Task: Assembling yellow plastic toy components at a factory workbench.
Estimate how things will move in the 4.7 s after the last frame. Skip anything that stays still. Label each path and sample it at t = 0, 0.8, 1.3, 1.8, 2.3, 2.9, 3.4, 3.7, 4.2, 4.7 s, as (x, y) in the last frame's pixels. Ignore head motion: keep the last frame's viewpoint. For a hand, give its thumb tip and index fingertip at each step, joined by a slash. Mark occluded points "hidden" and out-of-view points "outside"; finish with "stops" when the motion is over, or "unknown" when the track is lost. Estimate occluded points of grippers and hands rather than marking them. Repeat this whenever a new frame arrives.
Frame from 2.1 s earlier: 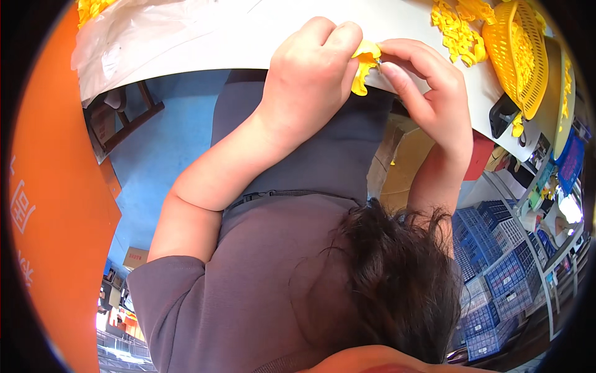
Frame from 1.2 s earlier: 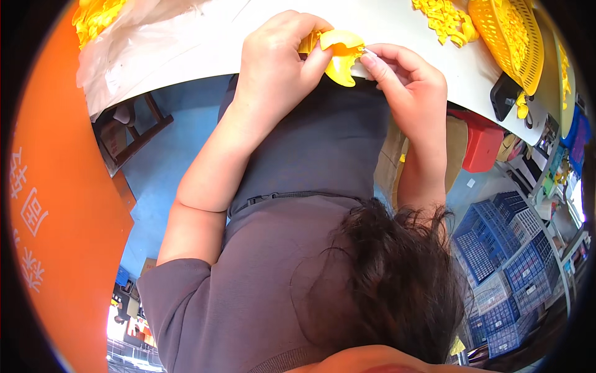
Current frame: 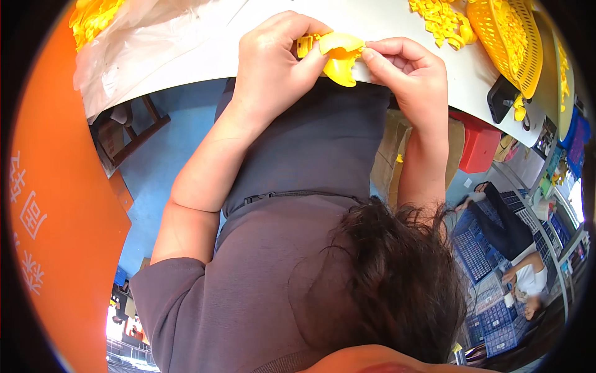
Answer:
yellow plastic toy shell half: (339, 55) (322, 49) (333, 29) (324, 29) (323, 25) (330, 21) (331, 24) (329, 23) (327, 23) (324, 26)
small metal pin: (356, 43) (347, 31) (361, 11) (349, 13) (346, 5) outside outside outside outside (341, 2)
tiny yellow plastic piece: hidden hidden hidden hidden hidden (379, 30) (372, 21) (351, 16) (347, 19) (344, 22)
left hand: (328, 43)/(324, 34) (322, 45)/(315, 16) (316, 47)/(311, 13) (295, 41)/(294, 16) (300, 40)/(295, 16) (315, 46)/(305, 20) (321, 48)/(309, 19) (321, 49)/(311, 21) (316, 46)/(311, 20) (313, 47)/(305, 20)
right hand: (367, 53)/(364, 44) (359, 49)/(350, 29) (360, 42)/(370, 21) (514, 43)/(515, 43) (519, 47)/(525, 46) (391, 36)/(399, 26) (376, 31)/(382, 28) (359, 25)/(365, 21) (358, 25)/(364, 17) (361, 40)/(351, 26)

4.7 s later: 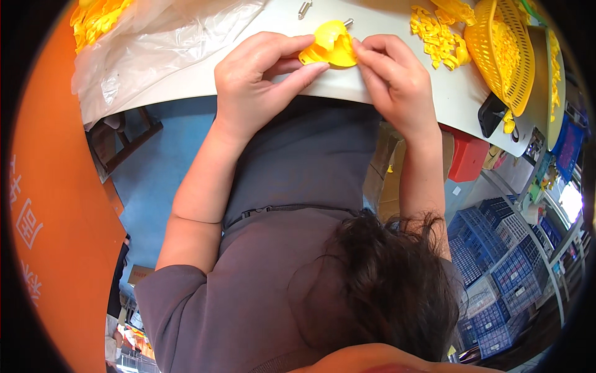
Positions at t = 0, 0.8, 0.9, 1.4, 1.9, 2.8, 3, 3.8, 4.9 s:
yellow plastic toy shell half: (331, 46) (332, 54) (334, 53) (336, 51) (320, 46) (325, 53) (326, 53) (315, 59) (323, 53)
small metal pin: (348, 22) (356, 40) (357, 37) (360, 34) (343, 32) (348, 38) (350, 39) hidden (346, 19)
yellow plastic toy shell half: hidden hidden hidden (571, 101) (377, 62) (386, 84) (399, 72) (332, 54) (325, 39)
left hand: (318, 65)/(312, 38) (302, 64)/(304, 37) (304, 63)/(306, 36) (307, 61)/(306, 35) (289, 56)/(286, 27) (296, 64)/(297, 33) (297, 65)/(298, 32) (302, 70)/(305, 40) (310, 78)/(302, 44)
right hand: (363, 59)/(355, 46) (540, 84)/(552, 94) (541, 70)/(547, 84) (566, 105)/(569, 110) (383, 82)/(396, 71) (388, 99)/(390, 69) (393, 89)/(402, 51) (342, 71)/(327, 29) (363, 76)/(397, 23)

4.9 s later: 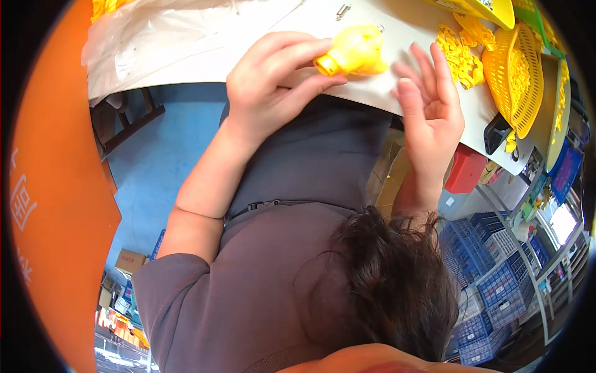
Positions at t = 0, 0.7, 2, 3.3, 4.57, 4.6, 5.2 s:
yellow plastic toy shell half: (354, 58) (376, 87) (370, 90) (387, 85) (382, 84) (383, 84) (404, 63)
small metal pin: (381, 29) (362, 74) (375, 94) (402, 101) (391, 89) (392, 90) (443, 67)
yellow plastic toy shell half: (358, 45) (388, 91) (386, 96) (399, 107) (381, 96) (382, 97) (403, 78)
left hand: (337, 80)/(336, 46) (372, 127)/(389, 57) (360, 117)/(384, 67) (384, 121)/(406, 77) (380, 108)/(399, 65) (381, 109)/(400, 67) (401, 113)/(405, 37)
right hand: (389, 86)/(425, 40) (365, 115)/(406, 47) (401, 80)/(390, 50) (416, 76)/(391, 49) (390, 103)/(401, 76) (390, 106)/(402, 79) (428, 88)/(427, 70)

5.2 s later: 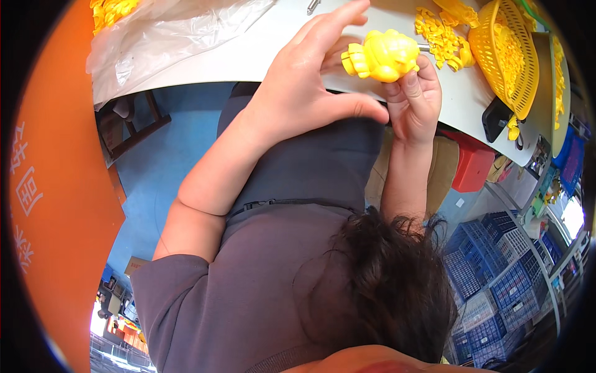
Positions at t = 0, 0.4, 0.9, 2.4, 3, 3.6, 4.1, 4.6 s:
yellow plastic toy shell half: (384, 48) (375, 65) (428, 61) hidden hidden hidden hidden hidden
small metal pin: (424, 48) (414, 73) (478, 90) hidden hidden hidden hidden hidden
yellow plastic toy shell half: (385, 64) (379, 79) (425, 82) hidden hidden hidden hidden hidden
yellow plastic toy shell half: hidden hidden hidden hidden (294, 43) (309, 55) (326, 59) (335, 58)
small metal pin: (313, 6) (313, 6) (313, 6) (313, 6) (340, 17) (340, 61) (353, 58) (356, 56)
left hand: (380, 95)/(373, 18) (362, 88)/(378, 37) (376, 114)/(387, 28) unknown
right hand: (411, 71)/(408, 54) (382, 97)/(394, 37) (418, 107)/(457, 51) (401, 53)/(400, 46) (345, 21)/(345, 12) (349, 66)/(345, 54) (361, 70)/(362, 63) (364, 68)/(363, 63)

